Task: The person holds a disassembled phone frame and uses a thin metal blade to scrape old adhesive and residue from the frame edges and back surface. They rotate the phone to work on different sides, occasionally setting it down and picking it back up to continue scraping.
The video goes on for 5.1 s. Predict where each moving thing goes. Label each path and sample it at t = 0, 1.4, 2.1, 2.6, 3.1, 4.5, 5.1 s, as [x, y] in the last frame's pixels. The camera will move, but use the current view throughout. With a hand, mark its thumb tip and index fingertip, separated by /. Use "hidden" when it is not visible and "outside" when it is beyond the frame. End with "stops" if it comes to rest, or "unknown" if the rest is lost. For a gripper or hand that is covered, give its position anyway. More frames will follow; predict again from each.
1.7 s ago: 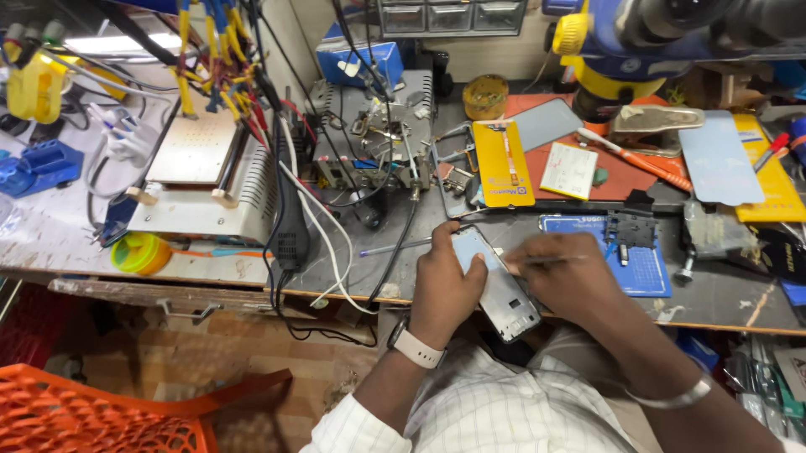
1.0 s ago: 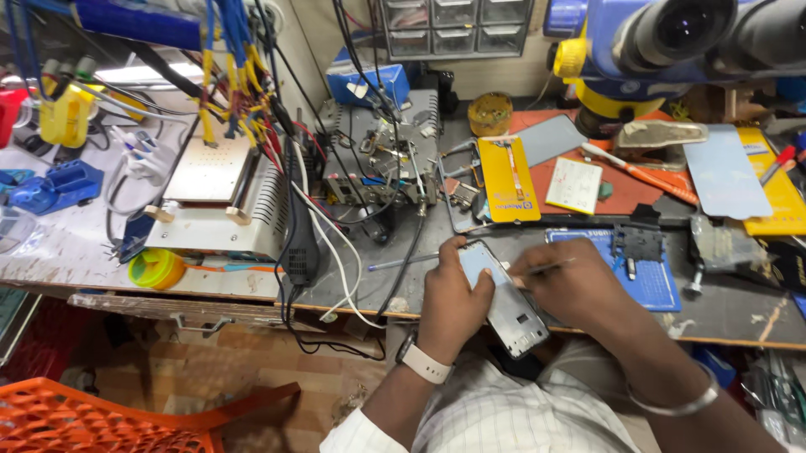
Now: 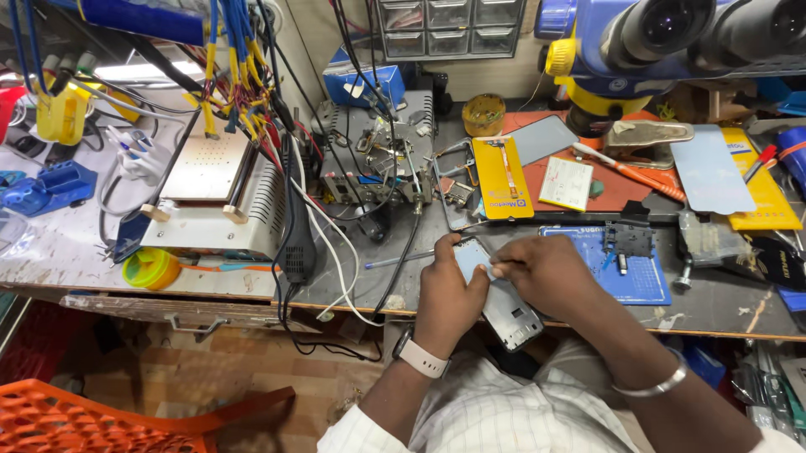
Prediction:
disassembled phone frame: [497, 294] [496, 296] [492, 296] [483, 299] [462, 301] [459, 300] [478, 297]
thin metal blade tool: [510, 263] [603, 358] [616, 363] [616, 311] [523, 260] [536, 257] [536, 257]
thin metal scraper: hidden hidden hidden hidden hidden [804, 232] [725, 290]
left hand: [482, 266]/[456, 235] [478, 269]/[452, 238] [476, 270]/[451, 238] [469, 273]/[445, 242] [454, 275]/[431, 244] [451, 275]/[426, 245] [463, 268]/[442, 236]
right hand: [497, 274]/[501, 263] [549, 336]/[555, 328] [563, 347]/[562, 328] [569, 310]/[569, 316] [517, 289]/[531, 269] [778, 246]/[780, 250] [666, 310]/[673, 302]

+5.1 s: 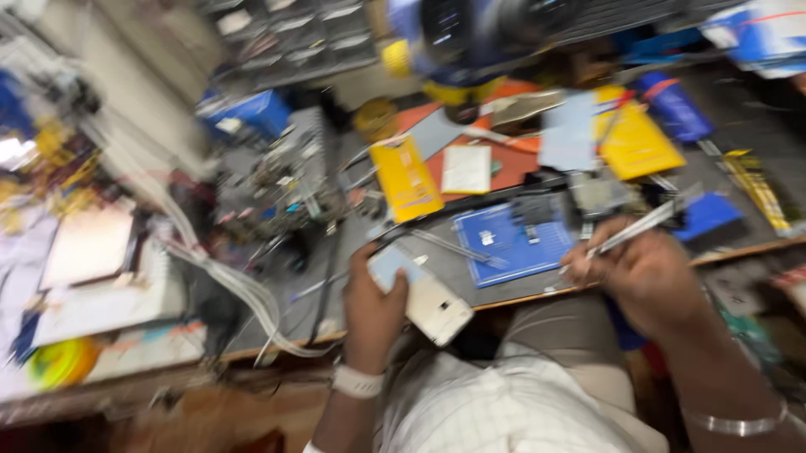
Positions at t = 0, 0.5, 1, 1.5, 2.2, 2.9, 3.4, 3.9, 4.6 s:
disassembled phone frame: [421, 293] [430, 290] [430, 291] [429, 286] [428, 282] [423, 286] [426, 311] stops
thin metal scraper: [630, 232] [556, 309] [554, 319] [538, 329] [520, 318] [538, 313] [540, 314] [555, 338] [534, 329]
left hand: [400, 269]/[372, 243] [408, 268]/[379, 243] [408, 269]/[380, 244] [406, 264]/[377, 242] [406, 263]/[378, 243] [395, 277]/[364, 253] [396, 277]/[393, 270] [396, 281]/[392, 285] [395, 283]/[392, 287]
right hand: [586, 263]/[591, 253] [505, 312]/[515, 305] [503, 314]/[517, 306] [493, 307]/[501, 306] [484, 298]/[479, 296] [486, 291]/[484, 281] [489, 291]/[482, 286] [503, 316]/[503, 305] [484, 311]/[483, 302]

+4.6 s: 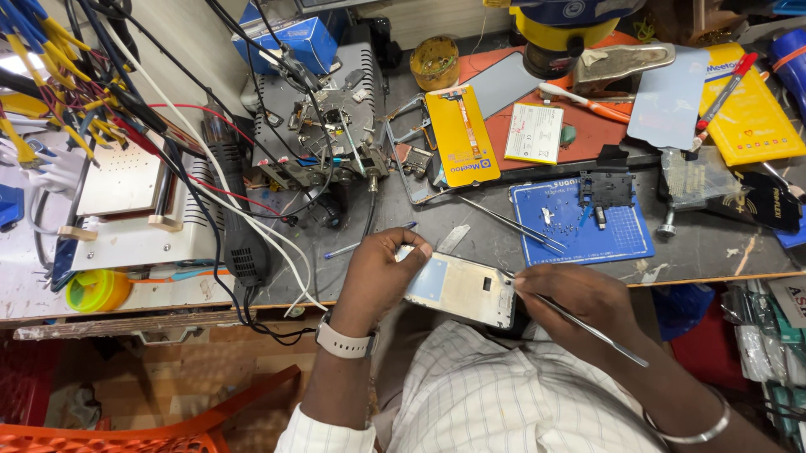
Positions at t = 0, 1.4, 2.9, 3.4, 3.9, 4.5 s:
thin metal scraper: [579, 321] [580, 301] [600, 295] [578, 262] [593, 292] [595, 297]
right hand: [525, 294]/[526, 285] [524, 283]/[527, 275] [637, 282]/[605, 281] [531, 264]/[533, 258] [534, 281]/[550, 274] [537, 280]/[551, 276]

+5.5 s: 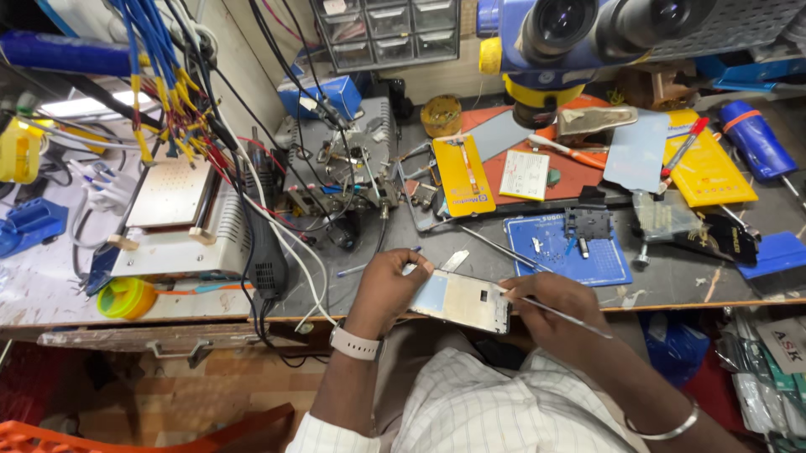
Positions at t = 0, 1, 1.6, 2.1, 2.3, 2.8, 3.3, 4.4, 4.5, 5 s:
disassembled phone frame: [458, 301] [459, 304] [435, 312] [431, 312] [431, 311] [432, 313] [432, 313] [449, 312] [452, 311] [456, 312]
thin metal scraper: [558, 313] [556, 316] [533, 210] [802, 215] [778, 199] [757, 207] stops
metal pry tool with curved tip: hidden hidden hidden hidden hidden hidden hidden [764, 267] [678, 322] [563, 364]
yellow Meetoo box: [705, 160] [705, 160] [705, 160] [705, 160] [705, 160] [724, 135] [710, 148] [712, 156] stops
left hand: [432, 267]/[430, 271] [433, 269]/[431, 273] [411, 278]/[411, 282] [410, 276]/[411, 282] [411, 276]/[411, 281] [412, 278]/[412, 282] [412, 277]/[413, 282] [419, 274]/[413, 270] [426, 273]/[423, 276] [430, 272]/[428, 279]
right hand: [515, 298]/[519, 296] [516, 303]/[516, 299] [531, 258]/[527, 244] [775, 246]/[784, 246] [738, 224]/[770, 208] [716, 200]/[735, 163] [719, 217]/[728, 198] [689, 264]/[696, 263] [612, 319]/[621, 315] [539, 342]/[540, 336]

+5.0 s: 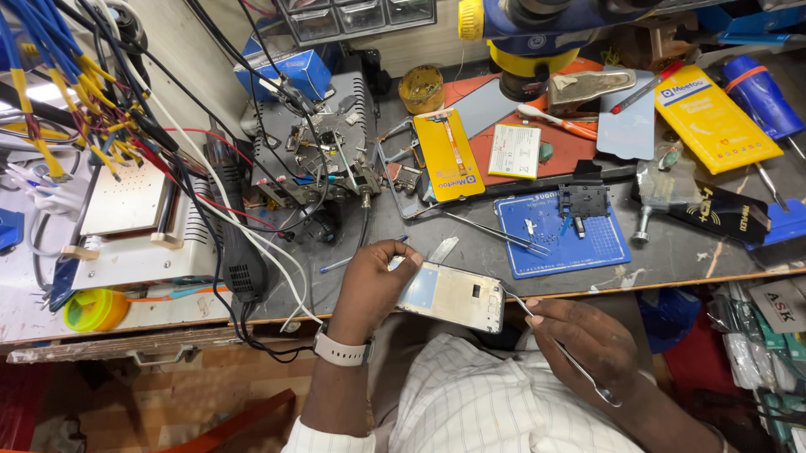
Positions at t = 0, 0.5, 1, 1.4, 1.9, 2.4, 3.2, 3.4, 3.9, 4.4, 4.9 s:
metal pry tool with curved tip: [562, 347] [549, 346] [537, 346] [536, 329] [594, 299] [585, 300] [569, 288] [576, 277] [597, 271] [569, 257] [569, 258]
right hand: [536, 325]/[537, 320] [527, 323]/[524, 313] [514, 324]/[511, 308] [516, 304]/[522, 300] [554, 298]/[562, 293] [542, 299]/[553, 295] [512, 283]/[525, 279] [525, 276]/[535, 275] [538, 280]/[551, 269] [523, 282]/[534, 266] [521, 281]/[532, 266]

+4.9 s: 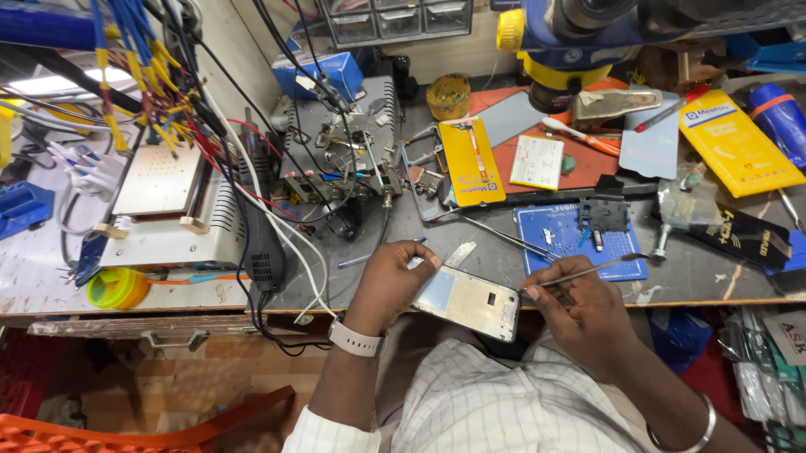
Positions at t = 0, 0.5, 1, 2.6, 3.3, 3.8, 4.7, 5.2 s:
disassembled phone frame: [466, 302] [464, 295] [466, 292] [464, 297] [463, 285] [467, 288] [465, 290] [464, 294]
metal pry tool with curved tip: [583, 272] [553, 260] [549, 258] [571, 269] hidden hidden [585, 265] [567, 274]
right hand: [533, 292]/[545, 278] [515, 281]/[524, 265] [512, 276]/[518, 267] [527, 286]/[540, 277] outside unknown

